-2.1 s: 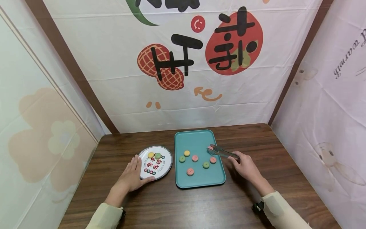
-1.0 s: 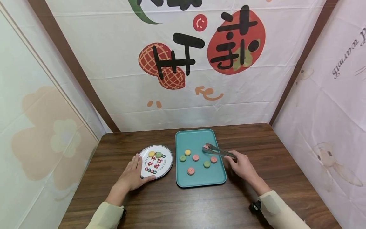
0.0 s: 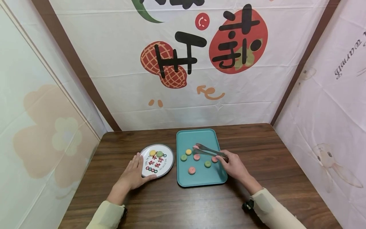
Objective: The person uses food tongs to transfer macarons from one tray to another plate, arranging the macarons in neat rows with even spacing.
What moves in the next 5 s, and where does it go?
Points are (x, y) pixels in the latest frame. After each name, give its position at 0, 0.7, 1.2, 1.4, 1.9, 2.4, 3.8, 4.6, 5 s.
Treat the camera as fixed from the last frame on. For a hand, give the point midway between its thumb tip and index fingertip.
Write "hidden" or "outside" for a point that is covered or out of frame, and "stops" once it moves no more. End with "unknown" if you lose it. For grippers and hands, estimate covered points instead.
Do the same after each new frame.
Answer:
metal food tongs: (210, 151) (202, 152) (196, 153) (193, 154) (188, 154) (185, 155) (180, 156) (180, 156) (185, 154)
pink macaron: (196, 148) (188, 149) (181, 150) (178, 152) (174, 153) (170, 154) (167, 156) stops
right hand: (209, 156) (201, 156) (195, 156) (192, 157) (187, 158) (183, 159) (177, 156) (177, 156) (182, 156)

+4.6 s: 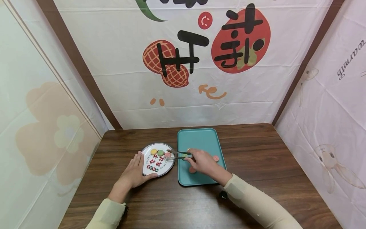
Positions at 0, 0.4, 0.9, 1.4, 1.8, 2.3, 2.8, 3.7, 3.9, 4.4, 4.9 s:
metal food tongs: (181, 155) (186, 153) (193, 151) (201, 151) (204, 153) (204, 154) (204, 154) (204, 154) (204, 154) (203, 153) (202, 152)
right hand: (178, 155) (183, 155) (193, 154) (199, 153) stops

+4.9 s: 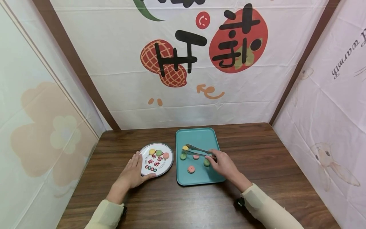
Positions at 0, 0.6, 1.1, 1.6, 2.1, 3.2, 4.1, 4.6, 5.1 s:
metal food tongs: (200, 151) (195, 151) (190, 151) (184, 153) (178, 155) (167, 156) (163, 157) stops
yellow macaron: (185, 148) (180, 148) (174, 149) (168, 151) (162, 154) (152, 155) (149, 158) stops
right hand: (198, 155) (194, 155) (189, 156) (183, 157) (176, 158) (166, 158) (161, 159) (159, 158) (159, 158)

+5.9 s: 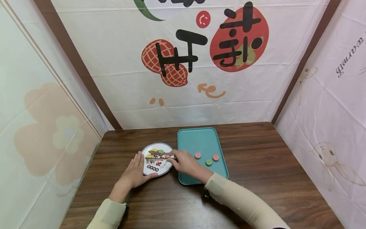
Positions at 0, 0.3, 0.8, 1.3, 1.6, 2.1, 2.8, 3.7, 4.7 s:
metal food tongs: (162, 156) (166, 155) (172, 153) (180, 152) (186, 151) (196, 151) (201, 157) stops
right hand: (160, 157) (164, 157) (171, 154) (180, 153) (186, 154) (195, 155) (200, 160) stops

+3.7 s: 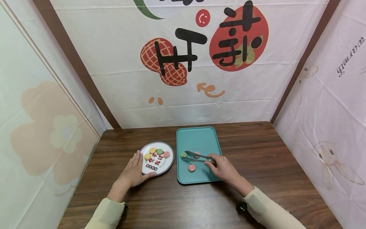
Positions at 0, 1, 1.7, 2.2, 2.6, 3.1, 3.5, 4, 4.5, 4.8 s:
metal food tongs: (198, 158) (199, 157) (198, 155) (192, 155) (189, 154) (184, 155) (181, 156) (178, 157) (174, 158) (172, 158)
green macaron: (184, 155) (184, 154) (182, 152) (177, 151) (173, 152) (169, 153) (165, 153) (161, 154) (159, 156) (157, 157)
right hand: (198, 161) (198, 160) (196, 159) (192, 159) (187, 157) (183, 158) (180, 158) (176, 159) (173, 160) (171, 159)

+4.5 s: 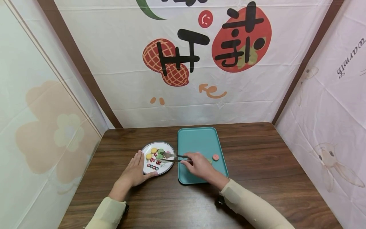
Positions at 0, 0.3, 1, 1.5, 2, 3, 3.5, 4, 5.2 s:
metal food tongs: (176, 158) (174, 158) (172, 158) (171, 158) (173, 157) (185, 155) (192, 154) (199, 156) (209, 164)
right hand: (174, 160) (172, 159) (171, 161) (170, 160) (171, 159) (184, 157) (189, 157) (198, 159) (209, 166)

